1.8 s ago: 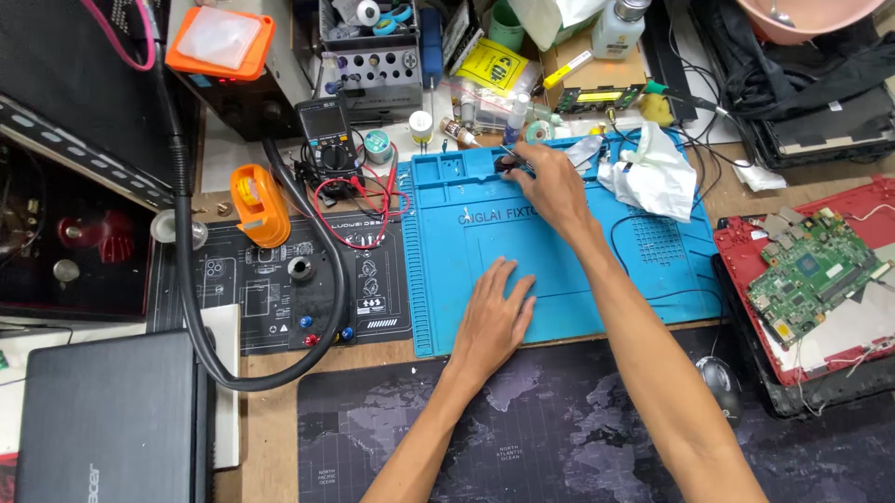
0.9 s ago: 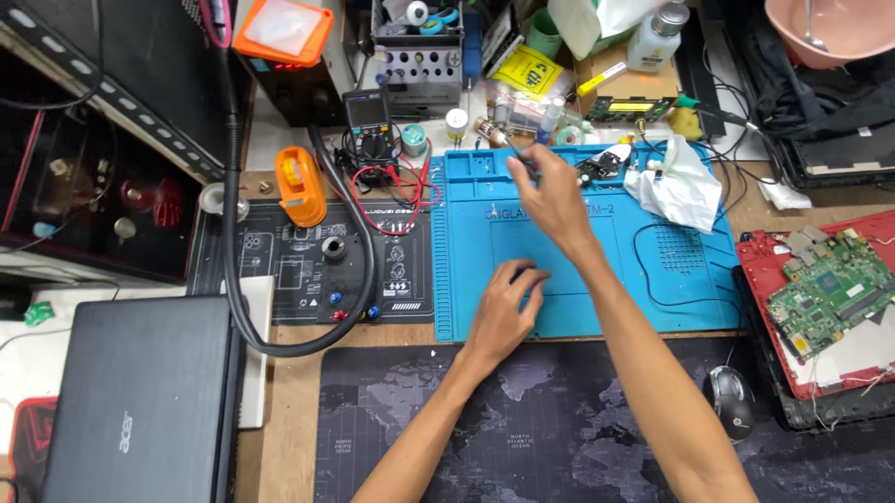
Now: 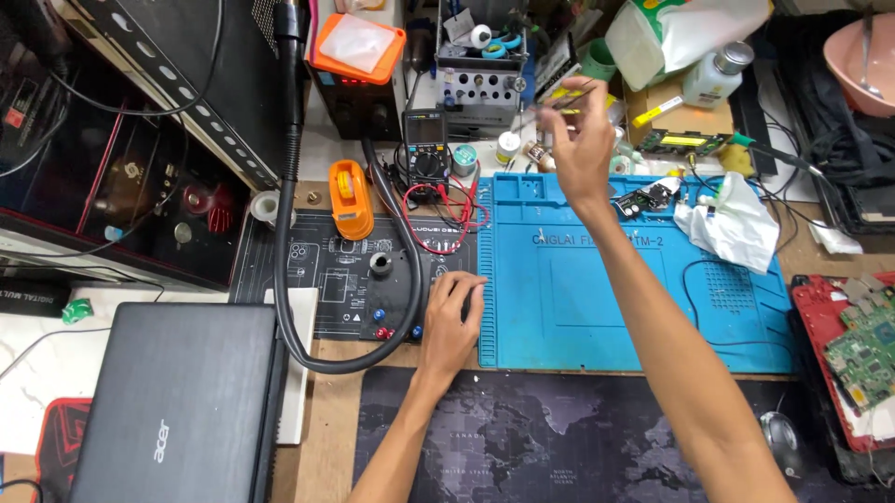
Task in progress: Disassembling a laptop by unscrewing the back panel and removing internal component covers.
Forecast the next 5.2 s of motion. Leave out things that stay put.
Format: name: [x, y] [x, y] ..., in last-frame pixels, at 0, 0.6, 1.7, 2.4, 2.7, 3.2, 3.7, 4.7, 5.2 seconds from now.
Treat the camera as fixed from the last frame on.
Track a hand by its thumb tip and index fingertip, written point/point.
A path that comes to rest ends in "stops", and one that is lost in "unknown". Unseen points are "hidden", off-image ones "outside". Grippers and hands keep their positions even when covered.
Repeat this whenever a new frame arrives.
slim precision screwdriver: [551, 106] [520, 85] [507, 97] [499, 97] [498, 97] hidden hidden hidden hidden
metal hot-air nozzle: [379, 264] [379, 264] [379, 264] [379, 264] [379, 264] [379, 264] [375, 226] stops
left hand: [479, 290]/[487, 282] [480, 289]/[487, 283] [479, 285]/[486, 286] [479, 288]/[485, 283] [477, 288]/[485, 284] [497, 301]/[488, 316] [498, 304]/[490, 303] [402, 339]/[382, 332] [416, 347]/[402, 328]
right hand: [545, 108]/[561, 86] [523, 93]/[527, 80] [508, 104]/[507, 100] [503, 106]/[504, 104] [500, 100]/[503, 103] [385, 260]/[384, 245] [382, 239]/[380, 228] [418, 360]/[416, 343] [377, 321]/[381, 258]

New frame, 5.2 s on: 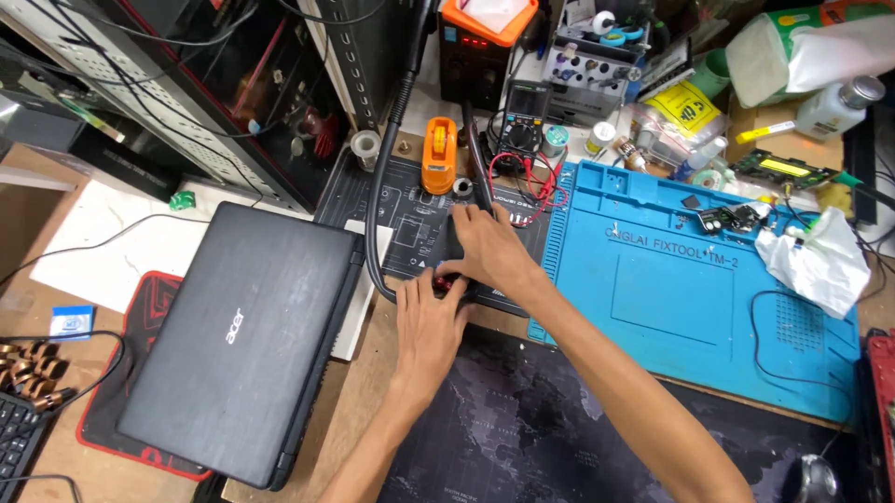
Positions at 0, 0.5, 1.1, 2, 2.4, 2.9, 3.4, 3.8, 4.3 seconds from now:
black Acer laptop: [240, 340] [240, 340] [240, 340] [240, 340] [240, 340] [265, 335] [251, 340] [219, 352] [415, 300]
black board holder with coloured knobs: [461, 254] [455, 251] [462, 244] [437, 232] stops
left hand: [471, 305]/[462, 284] [470, 292]/[463, 276] [464, 288]/[459, 264] [451, 315]/[452, 296] [442, 322]/[443, 310] [235, 274]/[200, 273] [176, 268]/[150, 320] [115, 291]/[89, 346] [384, 346]/[334, 324]
right hand: [438, 273]/[455, 215] [438, 284]/[444, 208] [448, 212]/[446, 200] [435, 256]/[440, 230] [437, 262]/[463, 238] [325, 384]/[329, 351] [322, 395]/[329, 356] [337, 365]/[319, 371] [465, 327]/[425, 345]

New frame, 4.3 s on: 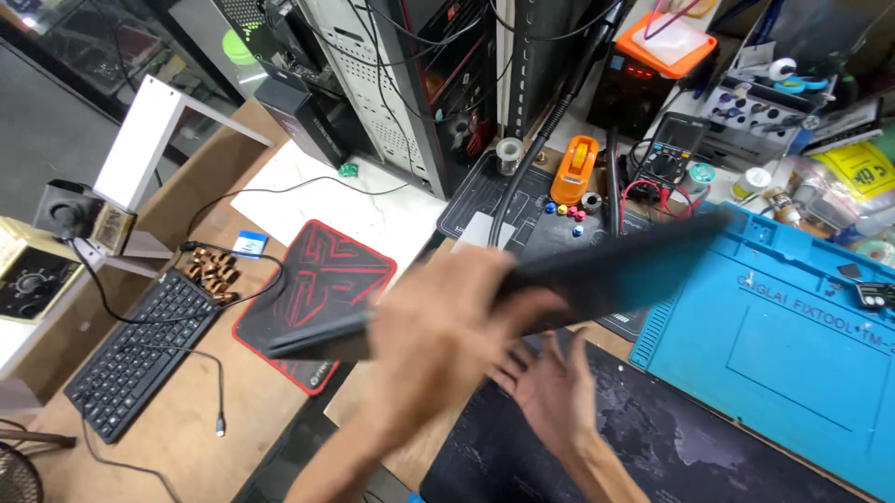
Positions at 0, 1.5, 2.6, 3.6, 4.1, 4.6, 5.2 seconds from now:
black Acer laptop: [538, 293] [744, 377] [719, 374] [729, 373] [749, 377] stops
black screwdriver with blue cap: hidden [750, 109] [750, 109] [750, 109] [750, 109] [758, 103] [728, 275]
left hand: [552, 298]/[513, 271] [796, 467]/[839, 460] [756, 481]/[706, 440] [637, 365]/[636, 344] [655, 268]/[671, 262] stops
right hand: [582, 329]/[540, 334] outside/[875, 470] outside/[805, 498] [874, 431]/outside [751, 265]/[751, 241] [747, 158]/[740, 102] [728, 315]/[729, 321]

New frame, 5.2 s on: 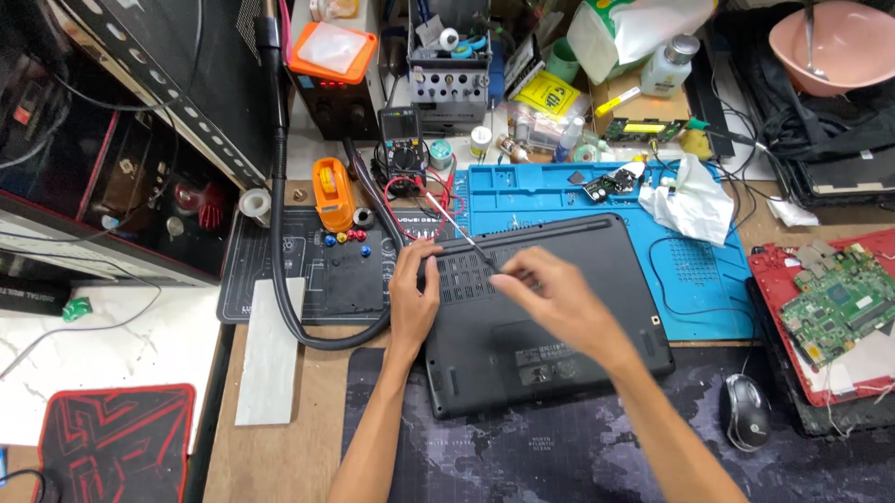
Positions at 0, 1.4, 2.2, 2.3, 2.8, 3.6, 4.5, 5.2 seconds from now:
black screwdriver with blue cap: [475, 247] [603, 258] [584, 289] [587, 293] [611, 262] [632, 263] [602, 257] [606, 263]
left hand: [431, 257]/[442, 250] [434, 259]/[448, 253] [434, 258]/[449, 255] [434, 257]/[447, 254] [435, 259]/[448, 257] [435, 259]/[449, 255] [532, 288]/[536, 276] [559, 298]/[559, 283]
right hand: [494, 280]/[500, 282] [612, 252]/[635, 238] [574, 291]/[583, 290] [576, 293]/[583, 294] [625, 254]/[648, 239] [653, 253]/[693, 247] [606, 253]/[625, 244] [601, 258]/[639, 244]

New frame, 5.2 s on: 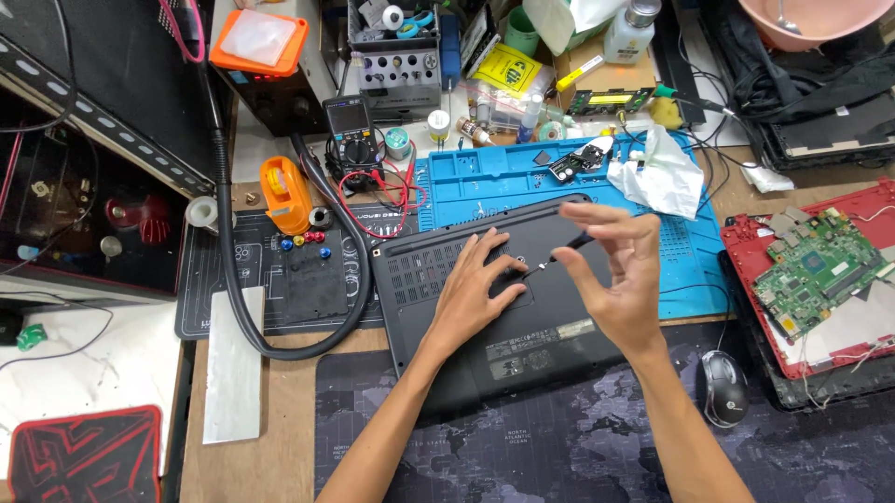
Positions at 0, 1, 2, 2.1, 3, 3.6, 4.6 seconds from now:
black screwdriver with blue cap: [557, 256] [550, 253] [562, 240] [594, 230] [543, 260] stops
left hand: [525, 287]/[525, 271] [525, 289]/[522, 270] [518, 274]/[513, 273] [512, 267]/[508, 272] [478, 241]/[480, 249] [453, 190]/[454, 183] [438, 196]/[448, 194]
right hand: [554, 249]/[590, 232] [555, 251]/[569, 236] [577, 232]/[614, 209] [630, 209]/[674, 198] [558, 274]/[570, 313] stops

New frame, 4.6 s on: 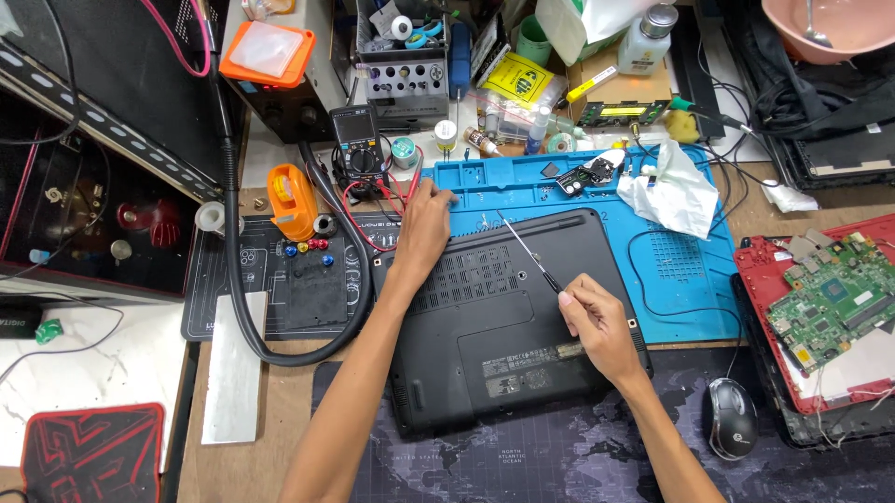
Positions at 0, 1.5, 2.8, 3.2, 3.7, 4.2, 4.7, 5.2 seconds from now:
black screwdriver with blue cap: [548, 278] [548, 277] [548, 276] [555, 262] [583, 277] [464, 293] [442, 334] [396, 305]
left hand: [444, 207]/[454, 206] [457, 198]/[459, 194] [441, 186]/[451, 176] [436, 188]/[445, 171] [383, 305]/[394, 291] [370, 318]/[380, 301] [390, 322]/[386, 301] [375, 322]/[391, 308]
right hand: [561, 296]/[575, 334] [560, 295]/[573, 332] [560, 294]/[575, 332] [571, 286]/[554, 302] [611, 259]/[601, 255] [466, 304]/[448, 299] [464, 345]/[474, 356] [403, 309]/[409, 270]

